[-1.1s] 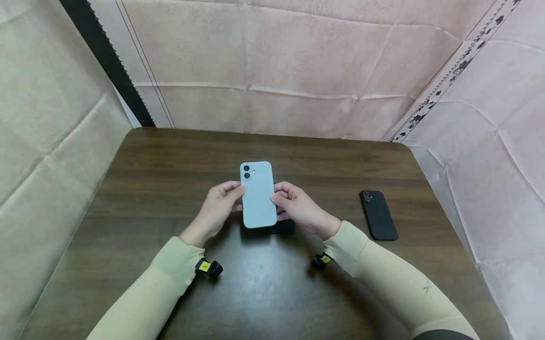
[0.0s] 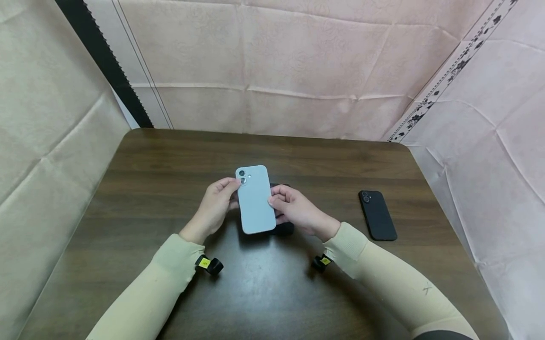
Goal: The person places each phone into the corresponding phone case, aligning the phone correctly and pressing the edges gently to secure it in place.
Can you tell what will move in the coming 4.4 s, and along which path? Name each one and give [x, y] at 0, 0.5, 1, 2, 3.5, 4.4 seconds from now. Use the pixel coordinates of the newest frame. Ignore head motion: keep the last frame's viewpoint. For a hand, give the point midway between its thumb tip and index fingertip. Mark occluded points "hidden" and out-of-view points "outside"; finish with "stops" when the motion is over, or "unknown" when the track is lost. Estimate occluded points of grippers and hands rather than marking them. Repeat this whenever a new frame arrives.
phone in light blue case: [255, 199] [254, 203] [255, 201] [259, 187] [252, 191] [234, 197]
left hand: [240, 182] [236, 177] [239, 179] [247, 188] [240, 192] [225, 199]
right hand: [265, 200] [263, 202] [264, 200] [268, 188] [261, 191] [293, 180]

